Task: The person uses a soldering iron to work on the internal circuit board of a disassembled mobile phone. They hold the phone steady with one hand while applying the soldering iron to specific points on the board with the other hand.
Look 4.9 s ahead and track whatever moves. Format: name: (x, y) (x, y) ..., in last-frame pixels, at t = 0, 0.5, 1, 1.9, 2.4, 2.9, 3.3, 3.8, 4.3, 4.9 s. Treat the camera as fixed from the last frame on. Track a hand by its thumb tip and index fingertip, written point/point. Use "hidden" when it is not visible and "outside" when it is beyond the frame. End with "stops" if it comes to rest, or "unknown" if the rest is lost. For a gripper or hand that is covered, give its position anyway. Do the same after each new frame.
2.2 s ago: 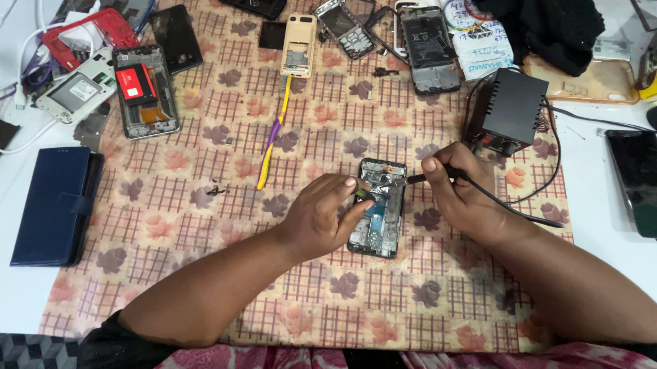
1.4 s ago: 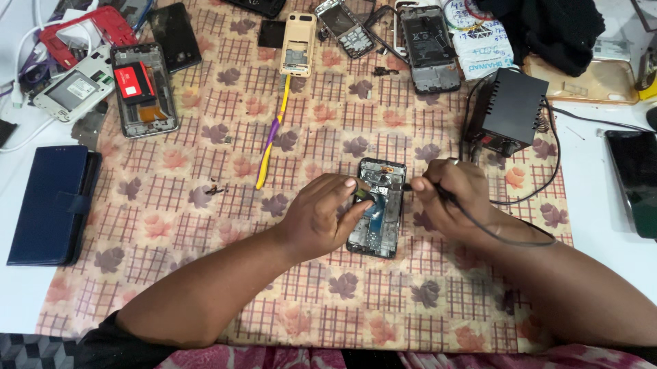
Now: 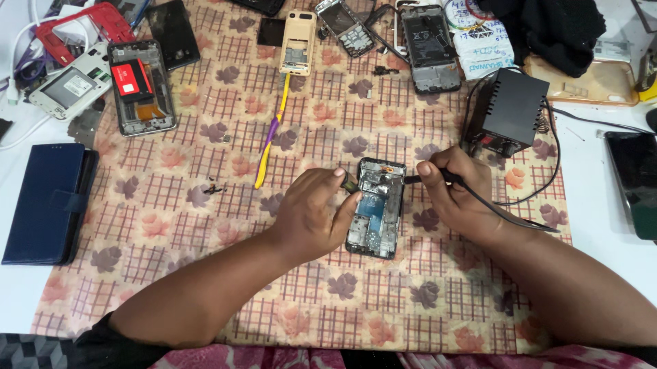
right hand: (423, 165)/(435, 172) (430, 161)/(441, 164) (419, 168)/(433, 172) (417, 173)/(430, 176) (414, 177)/(429, 177) (413, 177)/(428, 179) (414, 172)/(427, 175) (414, 170)/(427, 172) (421, 157)/(431, 164) (420, 158)/(431, 168)

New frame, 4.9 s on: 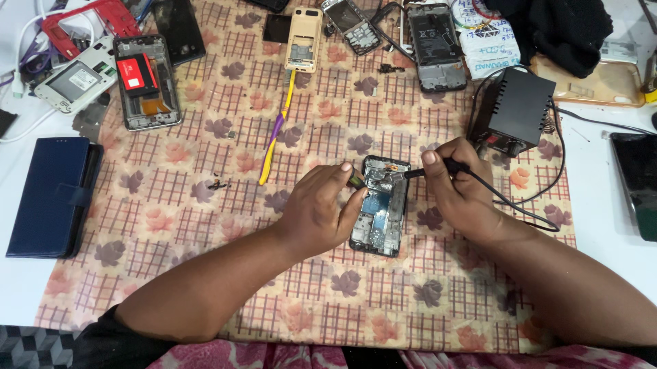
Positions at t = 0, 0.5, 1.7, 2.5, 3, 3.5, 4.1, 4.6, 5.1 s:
black corded soldering iron: (425, 171) (424, 172) (424, 172) (424, 171) (424, 172) (430, 174) (425, 176) (417, 188) (418, 190)
right hand: (427, 156)/(438, 166) (428, 158)/(437, 167) (427, 158)/(437, 167) (427, 157)/(436, 166) (427, 158)/(436, 168) (431, 157)/(441, 166) (426, 162)/(436, 168) (414, 177)/(430, 184) (415, 181)/(433, 186)

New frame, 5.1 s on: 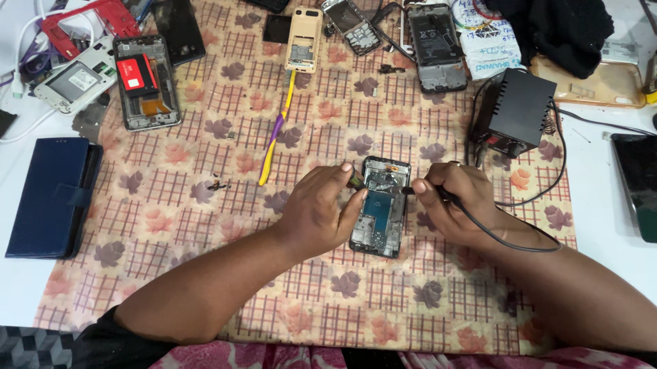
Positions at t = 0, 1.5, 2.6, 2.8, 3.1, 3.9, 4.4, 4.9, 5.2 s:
black corded soldering iron: (419, 191) (431, 169) (417, 189) (416, 188) (424, 184) stops
right hand: (416, 182)/(434, 187) (432, 150)/(445, 164) (416, 182)/(430, 186) (415, 178)/(429, 184) (425, 170)/(437, 177) stops

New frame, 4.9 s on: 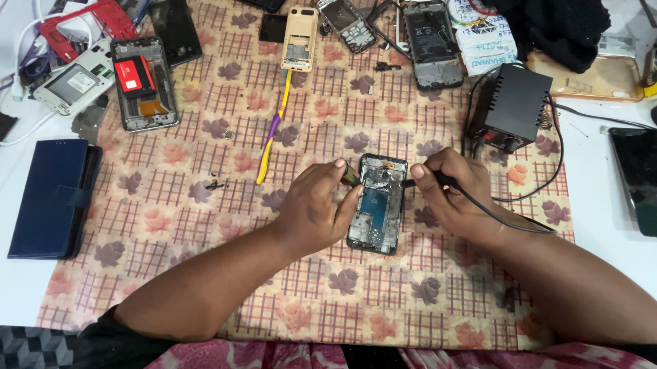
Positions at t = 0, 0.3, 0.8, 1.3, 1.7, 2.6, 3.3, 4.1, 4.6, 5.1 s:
black corded soldering iron: (418, 181) (421, 182) (423, 184) (417, 187) (416, 188) (431, 170) (437, 155) (436, 158) (431, 170) (415, 203)
right hand: (417, 169)/(431, 176) (420, 169)/(434, 175) (422, 171)/(435, 175) (413, 180)/(432, 181) (413, 179)/(431, 180) (431, 151)/(441, 163) (445, 126)/(449, 143) (442, 131)/(447, 149) (431, 150)/(445, 164) (407, 203)/(426, 204)

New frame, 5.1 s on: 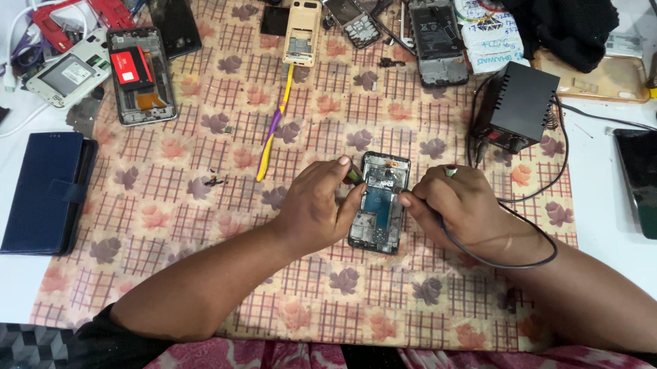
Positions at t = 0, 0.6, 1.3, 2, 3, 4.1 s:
black corded soldering iron: (417, 201) (428, 175) (429, 177) (427, 178) (423, 180) (422, 174)
left hand: (361, 189)/(344, 163) (363, 188)/(346, 163) (363, 188)/(346, 163) (364, 188)/(347, 163) (372, 209)/(372, 206) (378, 230)/(380, 232)
right hand: (409, 201)/(428, 202) (430, 157)/(443, 165) (428, 162)/(442, 169) (427, 164)/(441, 169) (421, 170)/(438, 172) (424, 167)/(434, 167)

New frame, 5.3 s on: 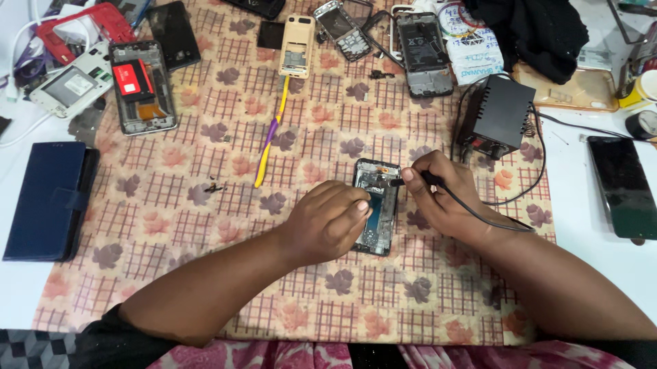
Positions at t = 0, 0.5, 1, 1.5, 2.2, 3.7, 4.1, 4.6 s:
black corded soldering iron: (408, 180) (405, 175) (421, 188) (419, 192) (418, 192) (415, 197) (417, 194) (420, 189)
left hand: (366, 212)/(364, 205) (369, 208)/(360, 200) (369, 208)/(360, 195) (369, 206)/(359, 190) (368, 204)/(359, 188) (361, 202)/(350, 183) stops
right hand: (406, 175)/(418, 175) (401, 171)/(414, 167) (424, 191)/(430, 184) (425, 195)/(429, 187) (422, 197)/(423, 193) (412, 205)/(419, 202) (420, 196)/(422, 195) (427, 193)/(432, 185)

